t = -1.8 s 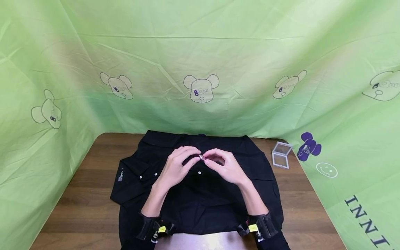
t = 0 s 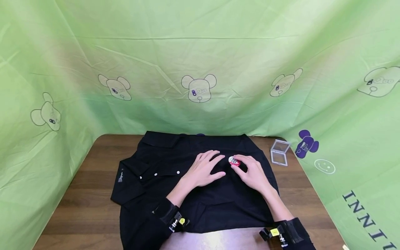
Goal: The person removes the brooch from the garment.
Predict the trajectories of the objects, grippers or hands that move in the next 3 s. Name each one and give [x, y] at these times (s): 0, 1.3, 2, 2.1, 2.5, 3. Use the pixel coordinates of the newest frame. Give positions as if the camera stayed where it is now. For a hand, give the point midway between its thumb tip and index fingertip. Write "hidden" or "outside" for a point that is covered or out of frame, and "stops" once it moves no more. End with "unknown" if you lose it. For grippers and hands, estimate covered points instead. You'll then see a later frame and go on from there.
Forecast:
round red and white brooch: [234, 161] [269, 155] [280, 156] stops
left hand: [228, 166] [248, 167] [258, 173] unknown
right hand: [237, 163] [272, 157] [284, 156] stops

